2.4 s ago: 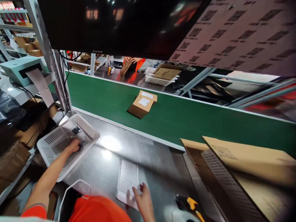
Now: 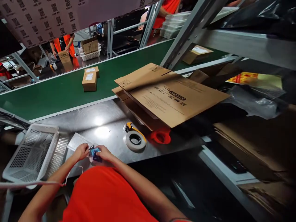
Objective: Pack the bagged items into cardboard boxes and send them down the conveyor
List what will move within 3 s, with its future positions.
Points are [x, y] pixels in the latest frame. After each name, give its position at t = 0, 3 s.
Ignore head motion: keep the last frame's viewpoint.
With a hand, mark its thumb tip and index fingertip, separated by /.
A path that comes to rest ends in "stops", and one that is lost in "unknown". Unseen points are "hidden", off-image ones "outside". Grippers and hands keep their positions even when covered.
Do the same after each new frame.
small blue bagged item: [95, 154] [89, 150]

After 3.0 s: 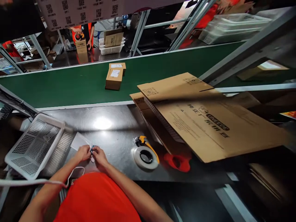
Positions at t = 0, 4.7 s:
white bubble mailer: [82, 145] [78, 154]
left hand: [89, 151]/[90, 152] [75, 164]/[80, 156]

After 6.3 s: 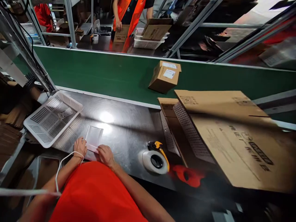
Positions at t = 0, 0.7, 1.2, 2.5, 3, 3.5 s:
small white paper label: hidden hidden hidden [100, 149] [100, 158] [102, 161]
left hand: [86, 146]/[88, 144] [74, 126]/[78, 124] [66, 117]/[67, 120] [102, 145]/[101, 146] [102, 147]/[100, 149] unknown
right hand: [98, 152]/[95, 149] [104, 156]/[101, 148] [108, 153]/[106, 146] [103, 147]/[99, 147] [102, 149]/[98, 149] [111, 167]/[109, 168]

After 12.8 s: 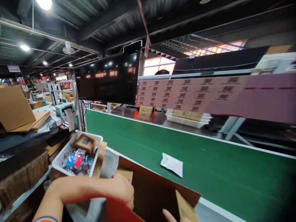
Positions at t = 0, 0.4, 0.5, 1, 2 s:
brown cardboard box with printed flaps: hidden [148, 215] [151, 217] [143, 211] outside

